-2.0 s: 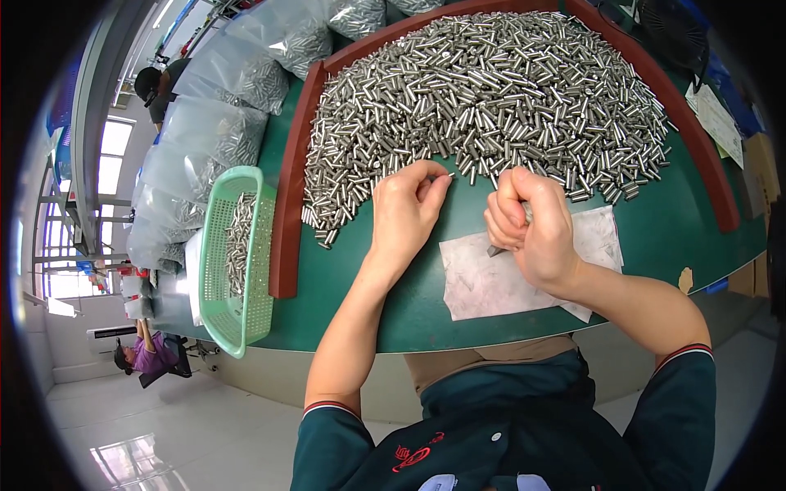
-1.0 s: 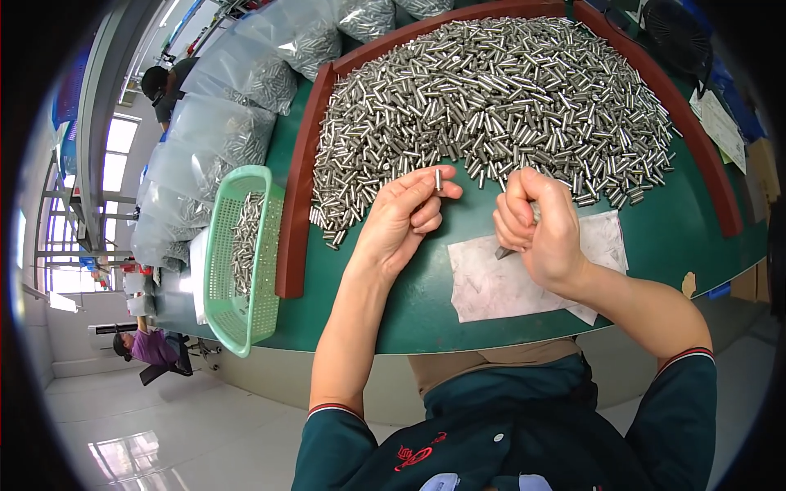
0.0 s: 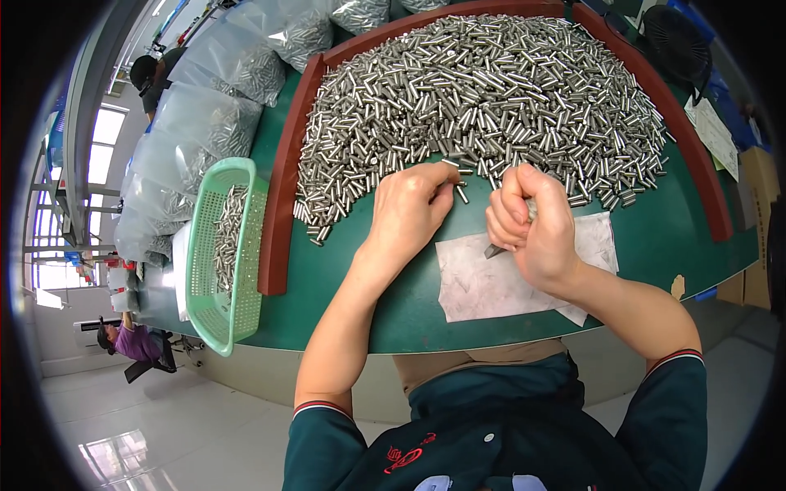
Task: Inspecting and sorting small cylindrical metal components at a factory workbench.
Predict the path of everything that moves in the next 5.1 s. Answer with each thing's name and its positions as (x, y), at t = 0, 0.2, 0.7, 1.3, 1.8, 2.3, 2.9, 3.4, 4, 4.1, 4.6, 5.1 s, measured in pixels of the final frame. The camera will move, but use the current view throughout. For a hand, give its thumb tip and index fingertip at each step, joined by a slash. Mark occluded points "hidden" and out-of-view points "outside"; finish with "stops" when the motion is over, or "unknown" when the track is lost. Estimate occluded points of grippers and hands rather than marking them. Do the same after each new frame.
small steel pin: (462, 194) (448, 205) (443, 210) (437, 195) (456, 216) (454, 215) (430, 190) hidden hidden hidden hidden hidden
small steel pin: hidden (454, 186) (454, 186) (454, 186) (454, 186) (454, 186) (454, 186) (441, 191) (429, 196) (428, 193) (432, 191) (423, 188)
left hand: (444, 186)/(450, 178) (426, 197)/(424, 190) (432, 213)/(431, 208) (430, 192)/(437, 193) (459, 220)/(453, 216) (456, 218)/(446, 207) (418, 179)/(438, 183) (460, 199)/(445, 188) (435, 204)/(422, 193) (431, 205)/(410, 196) (431, 194)/(426, 195) (414, 181)/(430, 185)

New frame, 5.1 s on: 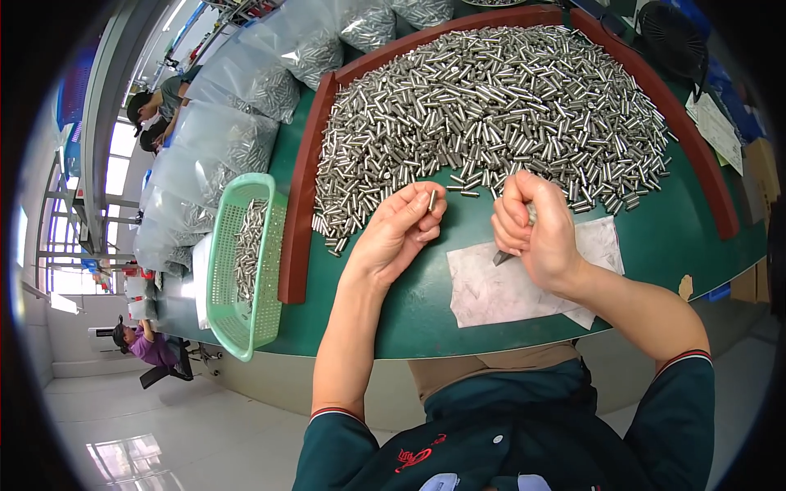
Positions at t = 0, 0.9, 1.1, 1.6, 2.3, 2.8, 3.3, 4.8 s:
small steel pin: (454, 188) (448, 191) (437, 194) (440, 197) (420, 209) hidden hidden hidden
small steel pin: (469, 194) (469, 194) (469, 194) (469, 194) (469, 194) (454, 189) (437, 185) hidden
left hand: (424, 194)/(440, 197) (442, 197)/(433, 195) (430, 190)/(436, 199) (432, 191)/(439, 201) (404, 172)/(419, 198) (469, 209)/(462, 201) (435, 190)/(435, 183) (455, 198)/(446, 191)

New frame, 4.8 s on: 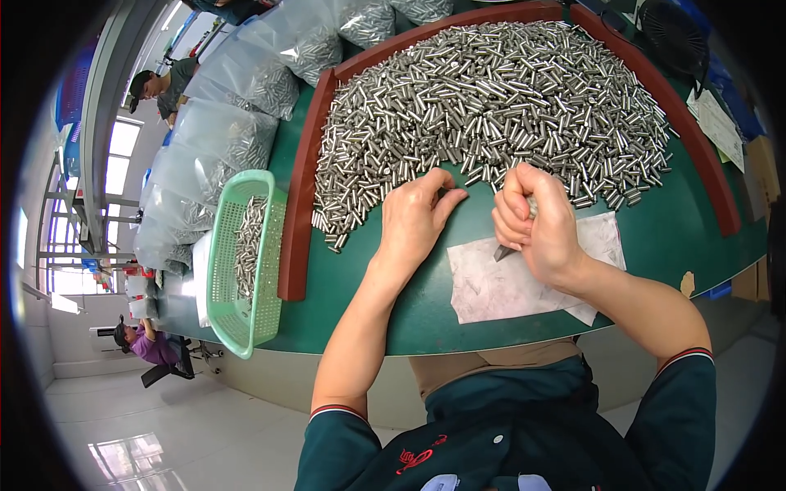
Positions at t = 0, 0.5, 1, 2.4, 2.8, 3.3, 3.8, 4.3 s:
small steel pin: hidden hidden hidden (404, 201) (467, 242) (484, 256) stops
left hand: (455, 194)/(446, 187) (424, 176)/(429, 178) (439, 186)/(449, 183) (399, 182)/(413, 189) (469, 249)/(467, 243) (470, 263)/(464, 258) stops

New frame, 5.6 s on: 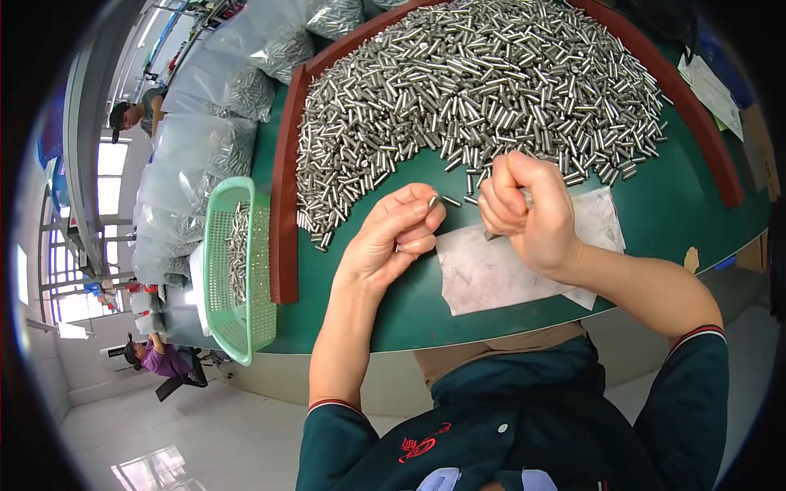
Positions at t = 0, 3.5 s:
small steel pin: (451, 201) (437, 189)
right hand: (510, 156)/(522, 208) (506, 144)/(521, 189)

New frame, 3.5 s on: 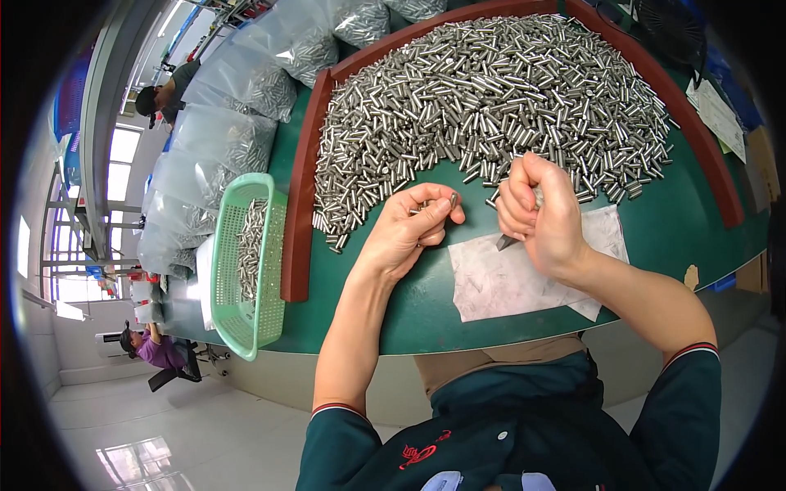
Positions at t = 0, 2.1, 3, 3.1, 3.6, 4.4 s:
left hand: (443, 202)/(451, 201) (435, 194)/(449, 198) (433, 189)/(449, 196) (434, 187)/(453, 190) (232, 196)/(241, 194) (464, 186)/(469, 175)

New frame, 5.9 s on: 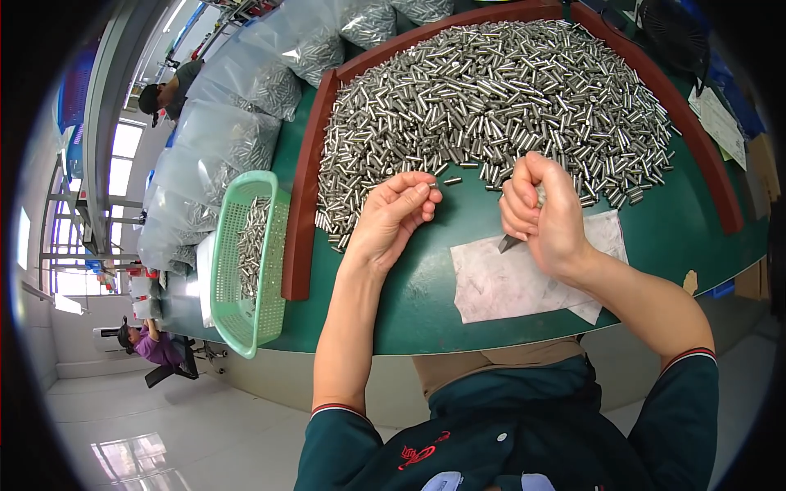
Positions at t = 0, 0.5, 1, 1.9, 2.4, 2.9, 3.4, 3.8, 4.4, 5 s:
gray pointed deburring tool: (511, 241) (512, 239) (509, 241) (512, 242) (506, 242) (498, 244) (495, 246) (492, 247) (507, 234) (522, 220)
small steel pin: (431, 185) (416, 179) hidden hidden hidden hidden hidden hidden hidden hidden
small steel pin: (452, 180) (452, 180) (452, 182) (442, 188) (480, 250) (482, 249) (482, 251) (482, 251) (462, 235) (431, 212)
left hand: (421, 186)/(428, 182) (403, 174)/(415, 178) (444, 191)/(435, 187) (433, 191)/(443, 191) (471, 255)/(461, 255) (469, 255)/(460, 256) (470, 257)/(458, 257) (474, 254)/(462, 257) (476, 254)/(464, 255) (415, 208)/(424, 210)
right hand: (525, 162)/(535, 201) (526, 161)/(535, 200) (525, 159)/(535, 200) (525, 163)/(536, 203) (532, 173)/(539, 213) (520, 177)/(528, 217) unknown

